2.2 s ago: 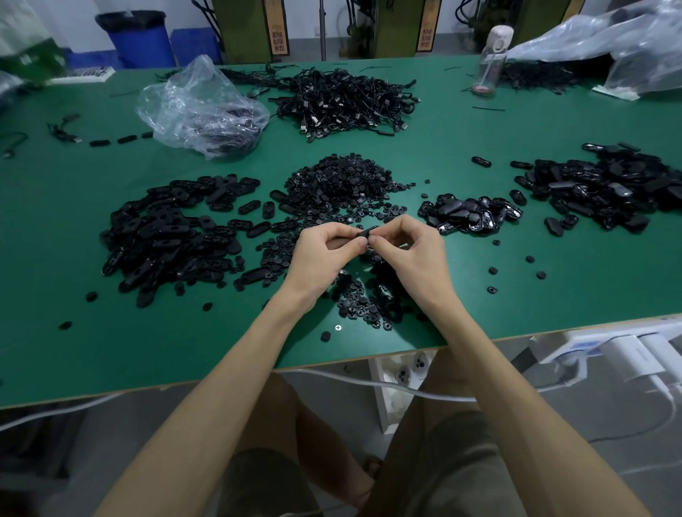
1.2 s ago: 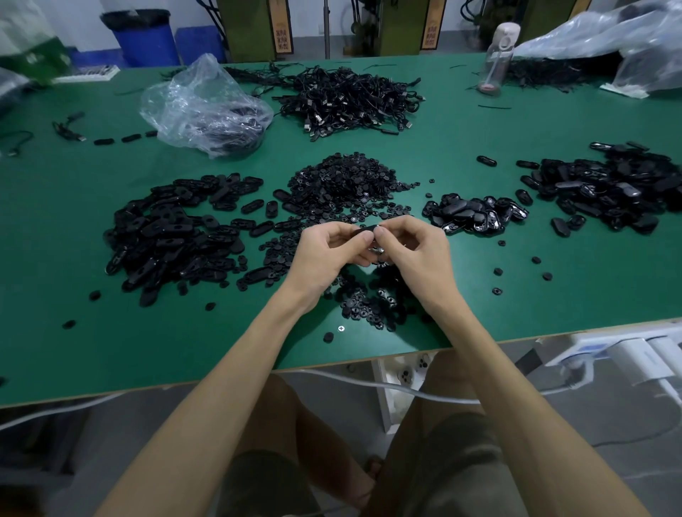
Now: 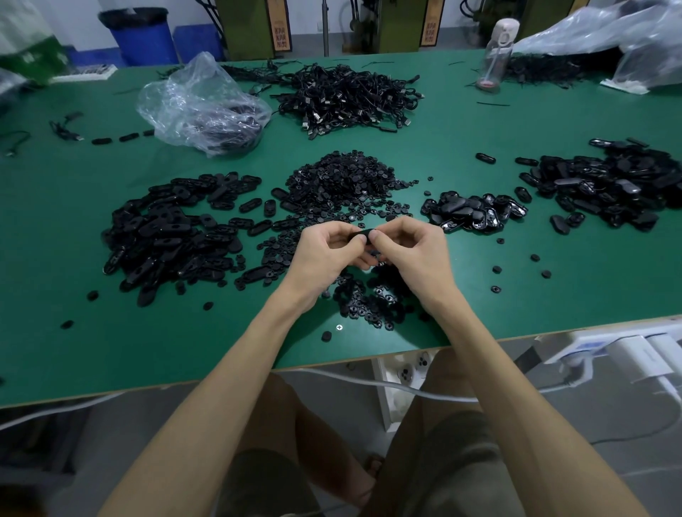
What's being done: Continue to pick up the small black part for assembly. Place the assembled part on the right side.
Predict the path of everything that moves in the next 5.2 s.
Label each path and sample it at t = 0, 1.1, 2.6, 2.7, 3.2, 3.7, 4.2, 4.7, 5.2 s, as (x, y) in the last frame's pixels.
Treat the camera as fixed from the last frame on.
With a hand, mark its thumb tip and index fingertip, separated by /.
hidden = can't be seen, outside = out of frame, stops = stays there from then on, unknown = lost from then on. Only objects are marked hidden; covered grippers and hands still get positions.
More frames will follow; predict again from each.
black oval plastic shell: (364, 233) (373, 222) hidden hidden (452, 231) stops
black oval plastic shell: hidden hidden hidden hidden (324, 222) (333, 232) (344, 232) (349, 229) (350, 231)
left hand: (361, 241)/(368, 241) (362, 229)/(364, 216) (183, 254)/(186, 236) (181, 252)/(189, 230) (325, 215)/(328, 211) (326, 228)/(344, 220) (339, 237)/(346, 222) (349, 237)/(349, 222) (342, 237)/(349, 224)
right hand: (372, 235)/(372, 237) (382, 226)/(383, 226) (409, 220)/(420, 202) (408, 222)/(418, 204) (346, 262)/(348, 240) (358, 245)/(359, 248) (377, 232)/(375, 228) stops

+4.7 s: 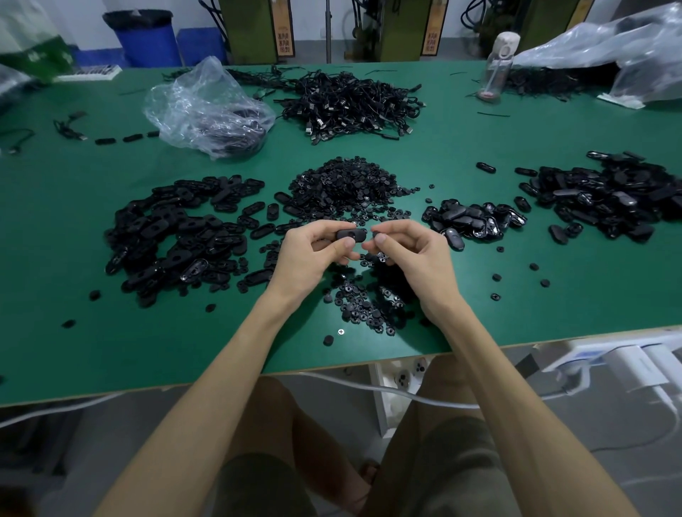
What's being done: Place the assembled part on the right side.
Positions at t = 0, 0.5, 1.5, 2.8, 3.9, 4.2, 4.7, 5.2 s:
black oval plastic shell: (352, 235) (353, 236) (341, 226) (364, 239) (362, 242) (359, 240) (356, 234) (353, 247)
left hand: (352, 242)/(352, 228) (345, 242)/(352, 230) (347, 236)/(344, 216) (359, 247)/(359, 239) (362, 256)/(355, 248) (362, 255)/(352, 242) (352, 242)/(351, 240) (352, 255)/(357, 248)
right hand: (379, 239)/(376, 233) (376, 240)/(379, 236) (375, 241)/(378, 238) (369, 246)/(374, 247) (370, 246)/(375, 250) (369, 245)/(366, 245) (378, 241)/(367, 223) (361, 255)/(365, 249)

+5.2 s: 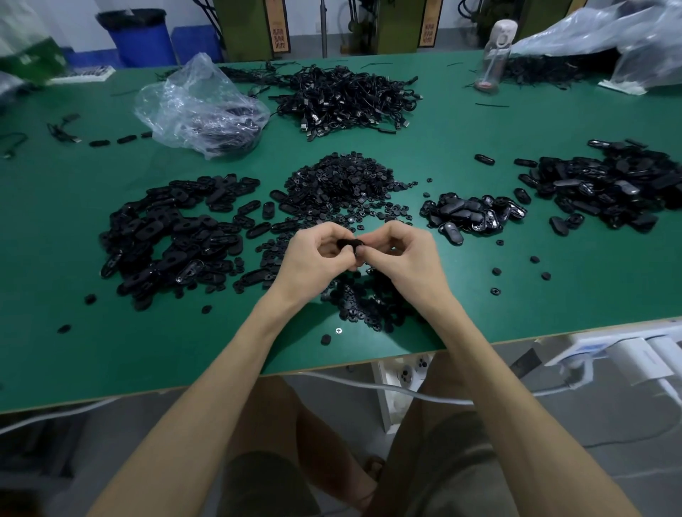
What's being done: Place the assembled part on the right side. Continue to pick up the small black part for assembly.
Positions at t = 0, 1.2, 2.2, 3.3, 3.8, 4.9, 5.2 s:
black oval plastic shell: (350, 244) (413, 212) hidden hidden hidden hidden hidden
left hand: (349, 252)/(354, 245) (345, 237)/(352, 214) (202, 227)/(213, 209) (358, 232)/(353, 226) (356, 231)/(348, 227) (347, 230)/(342, 229) (347, 231)/(341, 230)
right hand: (358, 252)/(361, 246) (424, 218)/(425, 218) (347, 256)/(357, 237) (380, 229)/(380, 225) (384, 224)/(381, 227) (378, 233)/(372, 225) (377, 233)/(376, 227)

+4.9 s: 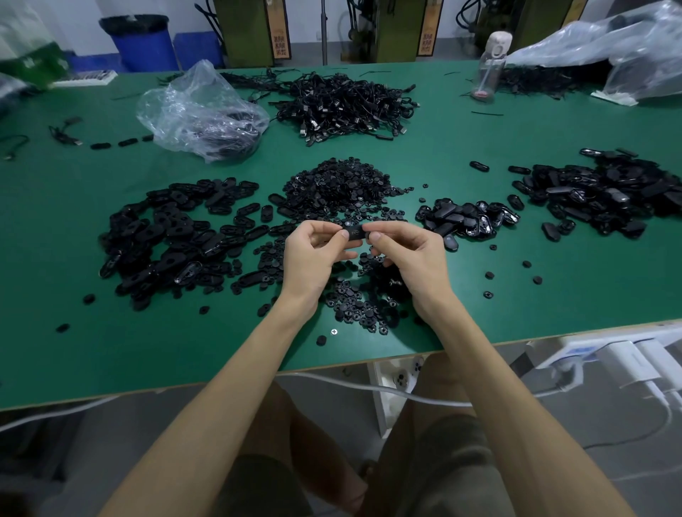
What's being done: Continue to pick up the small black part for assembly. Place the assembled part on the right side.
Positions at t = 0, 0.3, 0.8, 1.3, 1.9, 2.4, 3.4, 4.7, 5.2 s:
black oval plastic shell: (355, 231) (356, 232) (358, 232) (364, 234) (366, 237) (360, 237) (354, 244) (426, 214) hidden
left hand: (344, 233)/(339, 232) (343, 234)/(338, 233) (345, 236)/(340, 235) (358, 243)/(351, 241) (360, 246)/(352, 243) (358, 244)/(349, 238) (355, 250)/(356, 239) (362, 245)/(375, 237) (229, 231)/(242, 206)
right hand: (373, 237)/(367, 228) (373, 236)/(371, 231) (369, 240)/(373, 233) (368, 245)/(371, 239) (369, 242)/(375, 239) (371, 242)/(368, 236) (364, 245)/(363, 241) (429, 223)/(430, 220) (422, 218)/(455, 196)

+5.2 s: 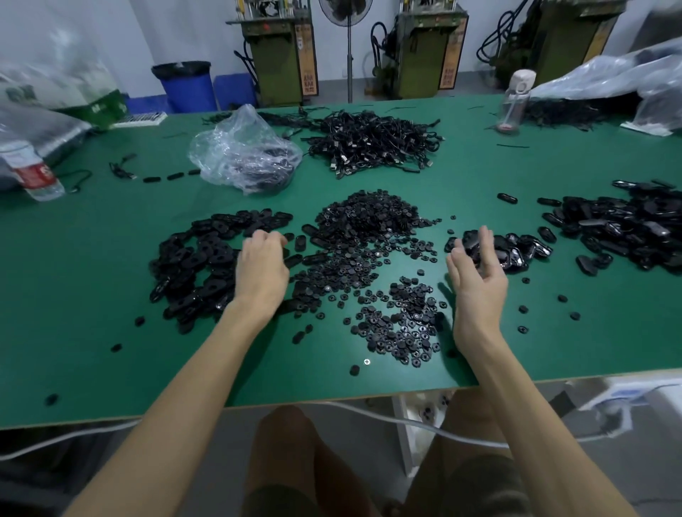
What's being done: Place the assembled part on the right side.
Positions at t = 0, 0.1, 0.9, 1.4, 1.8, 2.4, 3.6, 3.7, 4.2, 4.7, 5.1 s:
black oval plastic shell: hidden hidden (372, 250) (366, 286) (362, 281) (361, 275) (377, 272) (377, 272) (384, 260) (395, 267) (398, 268)
left hand: (267, 260)/(279, 236) (252, 262)/(264, 243) (371, 260)/(369, 260) (380, 265)/(387, 260) (359, 262)/(376, 257) (357, 257)/(378, 253) (378, 257)/(389, 254) (378, 258)/(387, 252) (378, 269)/(379, 258) (389, 275)/(387, 264) (393, 278)/(392, 267)
right hand: (453, 251)/(485, 230) (448, 253)/(473, 233) (387, 289)/(390, 287) (405, 269)/(404, 265) (411, 265)/(403, 264) (408, 268)/(407, 266) (405, 265)/(404, 262) (403, 265)/(402, 263) (410, 266)/(409, 261) (402, 272)/(405, 268) (404, 273)/(404, 271)

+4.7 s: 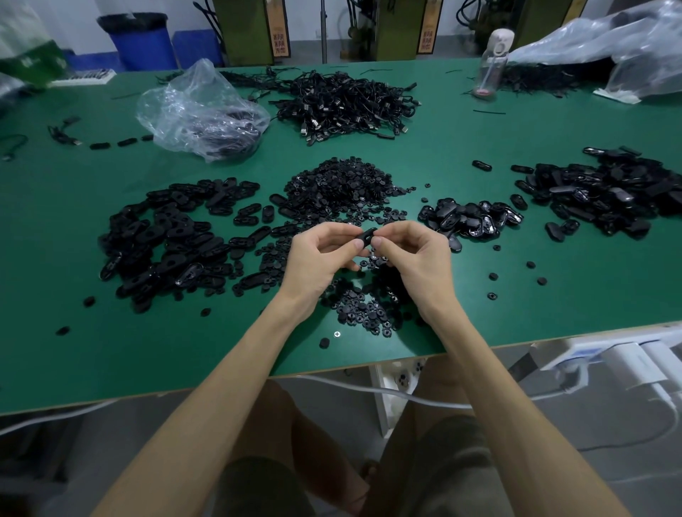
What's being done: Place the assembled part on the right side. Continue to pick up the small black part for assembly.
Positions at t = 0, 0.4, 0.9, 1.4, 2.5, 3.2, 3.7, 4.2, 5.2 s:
black oval plastic shell: (367, 237) (369, 238) (355, 235) (366, 242) (362, 247) (378, 229) (405, 215) hidden hidden
left hand: (360, 245)/(358, 234) (364, 248)/(363, 237) (354, 243)/(351, 234) (362, 249)/(360, 240) (358, 254)/(362, 241) (367, 243)/(373, 220) (359, 241)/(372, 234) (271, 210)/(260, 205) (357, 223)/(356, 221)
right hand: (374, 242)/(377, 237) (375, 242)/(375, 240) (373, 244)/(359, 234) (377, 239)/(370, 237) (371, 247)/(372, 244) (390, 230)/(392, 226) (415, 224)/(416, 221) (406, 227)/(426, 202) (380, 246)/(380, 233)

